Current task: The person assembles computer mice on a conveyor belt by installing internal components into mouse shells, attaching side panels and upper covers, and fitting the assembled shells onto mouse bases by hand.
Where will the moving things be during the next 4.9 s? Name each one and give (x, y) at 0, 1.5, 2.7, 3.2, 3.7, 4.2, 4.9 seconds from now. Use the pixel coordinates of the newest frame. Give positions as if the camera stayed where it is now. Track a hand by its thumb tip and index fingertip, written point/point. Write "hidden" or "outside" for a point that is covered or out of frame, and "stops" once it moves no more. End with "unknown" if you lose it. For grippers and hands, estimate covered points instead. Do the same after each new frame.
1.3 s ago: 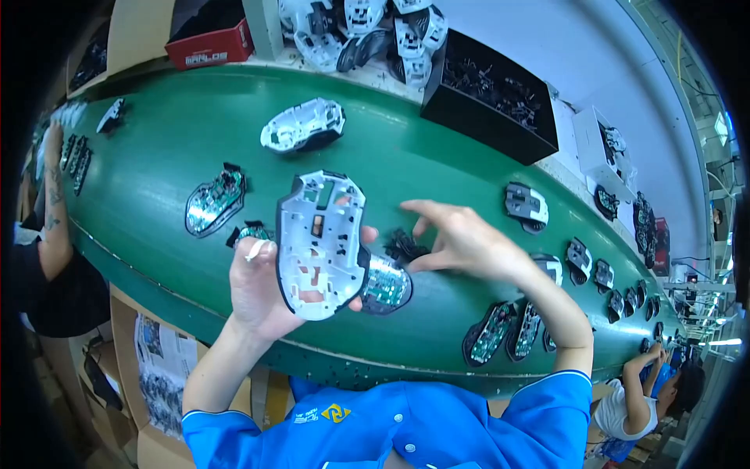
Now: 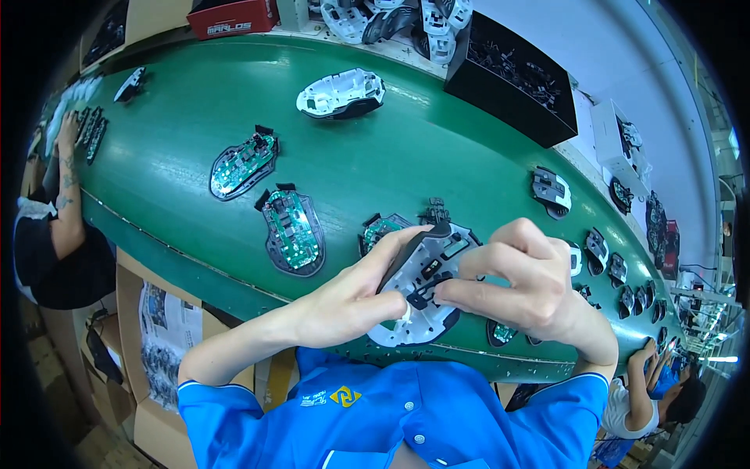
white and black mouse shell: (420, 285) (402, 256) (398, 275) (511, 187) (512, 227) stops
white and black mouse shell: (341, 94) (341, 94) (341, 94) (341, 94) (341, 94) (407, 140) (395, 305)
small black plastic insert: (429, 285) (411, 238) (402, 255) hidden hidden hidden hidden
small black plastic insert: (435, 211) (435, 211) (435, 211) (435, 211) (432, 241) (451, 223) (379, 355)
left hand: (403, 306)/(427, 228) (396, 240)/(406, 205) (376, 274)/(377, 219) (303, 132)/(292, 73) (313, 114)/(334, 71) (381, 151)/(366, 132) (375, 309)/(396, 269)
right hand: (470, 296)/(458, 283) (422, 280)/(474, 174) (401, 275)/(452, 200) (531, 206)/(522, 171) (444, 264)/(441, 246) (468, 230)/(459, 206) (449, 340)/(420, 320)

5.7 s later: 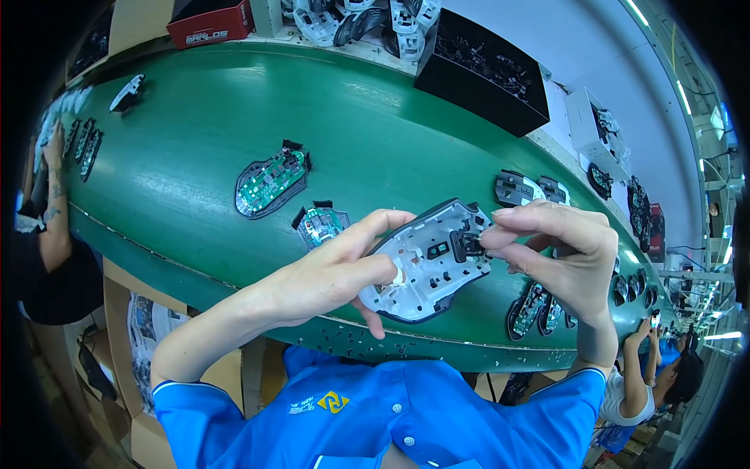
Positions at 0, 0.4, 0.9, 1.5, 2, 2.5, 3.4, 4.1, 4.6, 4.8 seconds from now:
white and black mouse shell: (427, 260) (427, 260) (427, 249) (420, 236) (441, 251) (440, 259) (434, 257) (441, 281) (436, 282) (400, 237)
small black plastic insert: (465, 244) (482, 237) (536, 196) hidden hidden hidden hidden (477, 202) stops
left hand: (399, 271)/(419, 228) (397, 279)/(417, 235) (402, 281)/(421, 235) (398, 278)/(413, 234) (424, 306)/(425, 226) (418, 309)/(428, 259) (399, 270)/(423, 239) (441, 321)/(447, 214) (432, 328)/(422, 247) (391, 256)/(394, 206)
right hand: (502, 246)/(491, 212) (516, 246)/(512, 195) (546, 210)/(547, 169) (456, 204)/(450, 189) (505, 233)/(474, 205) (508, 236)/(482, 209) (497, 257)/(485, 205) (481, 254)/(474, 221) (518, 324)/(543, 275) (594, 362)/(617, 335)

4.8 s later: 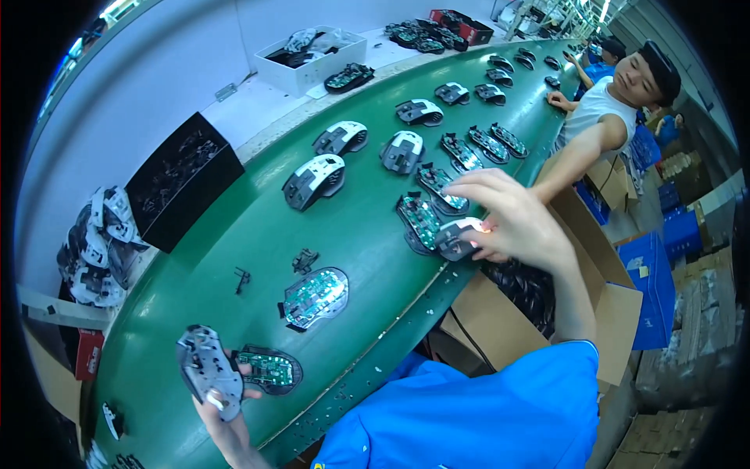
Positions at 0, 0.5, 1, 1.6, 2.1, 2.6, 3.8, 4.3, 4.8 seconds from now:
white and black mouse shell: (211, 371) (203, 325) (180, 289) (156, 307) stops
white mouse shell with black buttons: (459, 238) (462, 240) (456, 223) (243, 316) (190, 342) (167, 361) (209, 367) (216, 358) (209, 362)
left hand: (206, 393)/(204, 351) (191, 337)/(198, 321) (173, 294)/(164, 287) (253, 331)/(252, 293) (176, 356)/(188, 321) (181, 383)/(163, 342) (186, 364)/(215, 323) (192, 352)/(220, 317) (183, 360)/(194, 312)
right hand: (471, 231)/(453, 190) (475, 264)/(466, 217) (453, 245)/(481, 197) (291, 329)/(252, 288) (253, 293)/(228, 269) (228, 281)/(206, 275) (250, 372)/(168, 335) (255, 362)/(183, 328) (247, 361)/(179, 331)

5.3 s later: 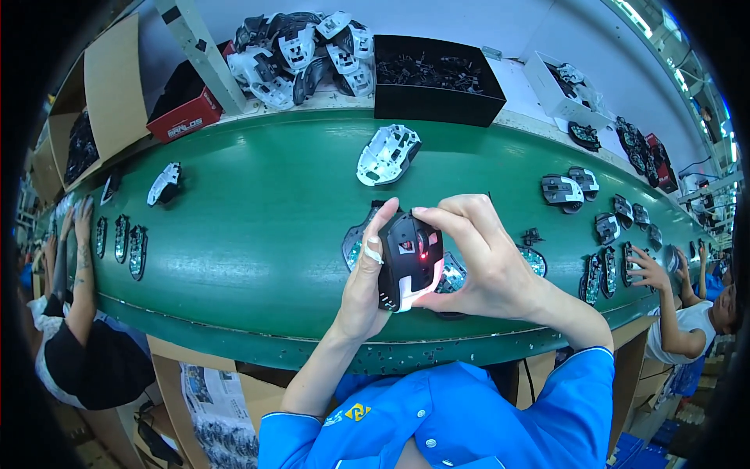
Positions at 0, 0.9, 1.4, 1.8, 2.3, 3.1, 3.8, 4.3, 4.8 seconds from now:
white mouse shell with black buttons: (411, 259) (403, 260) (384, 242) (375, 263) (371, 269) (383, 250) hidden hidden hidden
black mouse base with circuit board: (386, 287) (379, 286) hidden hidden hidden hidden (462, 252) (462, 252) (452, 251)
left hand: (365, 235)/(395, 202) (355, 237)/(395, 203) (342, 266)/(384, 216) (394, 343)/(344, 205) (398, 352)/(333, 216) (345, 277)/(353, 200) (382, 334)/(308, 210) (392, 305)/(314, 206) (411, 314)/(332, 206)
right hand: (431, 291)/(422, 211) (428, 288)/(418, 203) (403, 303)/(412, 211) (407, 304)/(402, 230) (404, 303)/(407, 247) (401, 296)/(410, 217) (487, 280)/(443, 213) (494, 273)/(442, 213) (450, 301)/(453, 202)

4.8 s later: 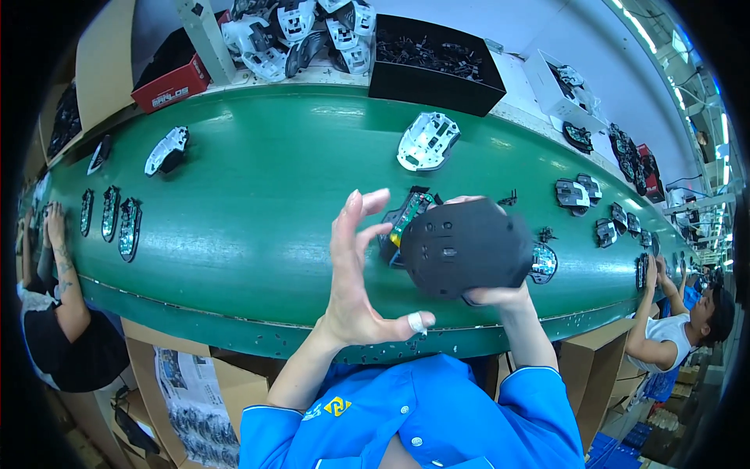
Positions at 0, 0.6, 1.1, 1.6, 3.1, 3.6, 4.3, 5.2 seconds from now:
white mouse shell with black buttons: hidden (403, 264) (403, 269) (418, 214) (403, 269) (389, 271) (376, 273) (338, 268)
black mouse base with circuit board: (465, 249) (378, 263) (380, 266) (416, 267) (376, 283) (364, 291) (353, 291) (298, 266)
left hand: (422, 313)/(346, 194) (393, 296)/(400, 220) (403, 302)/(386, 204) (390, 268)/(389, 215) (370, 276)/(364, 233) (364, 291)/(364, 244) (349, 285)/(346, 241) (344, 329)/(326, 209)
right hand: (463, 301)/(467, 197) (456, 297)/(457, 240) (393, 310)/(409, 229) (458, 264)/(394, 237) (406, 281)/(373, 247) (392, 282)/(359, 259) (373, 286)/(353, 254) (343, 328)/(350, 226)

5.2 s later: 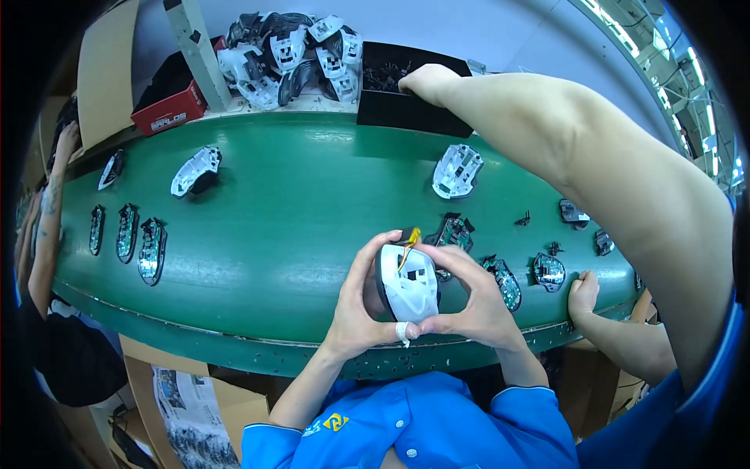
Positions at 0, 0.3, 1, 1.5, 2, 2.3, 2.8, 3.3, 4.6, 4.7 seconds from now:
small black plastic insert: (523, 219) (523, 219) (523, 219) (523, 219) (523, 219) (523, 219) (523, 219) (523, 219) (306, 217) (306, 224)
white mouse shell with black buttons: (409, 283) (413, 283) (422, 273) (456, 253) (397, 256) (354, 259) (336, 255) (242, 206) (308, 224) (307, 224)
black mouse base with circuit board: (382, 283) (386, 283) (365, 286) (362, 271) (359, 274) (335, 295) (325, 284) stops
left hand: (421, 334)/(391, 231) (420, 332)/(393, 223) (385, 327)/(365, 223) (373, 299)/(361, 216) (364, 291)/(349, 217) (316, 287)/(316, 232) (330, 272)/(338, 197) (234, 203)/(242, 181) (286, 235)/(310, 193) (284, 236)/(310, 193)
right hand: (416, 334)/(417, 246) (420, 326)/(418, 251) (437, 317)/(422, 247) (474, 269)/(446, 223) (417, 275)/(416, 216) (367, 288)/(379, 214) (327, 227)/(343, 175) (544, 226)/(543, 222) (345, 214)/(319, 200) (345, 220)/(318, 210)

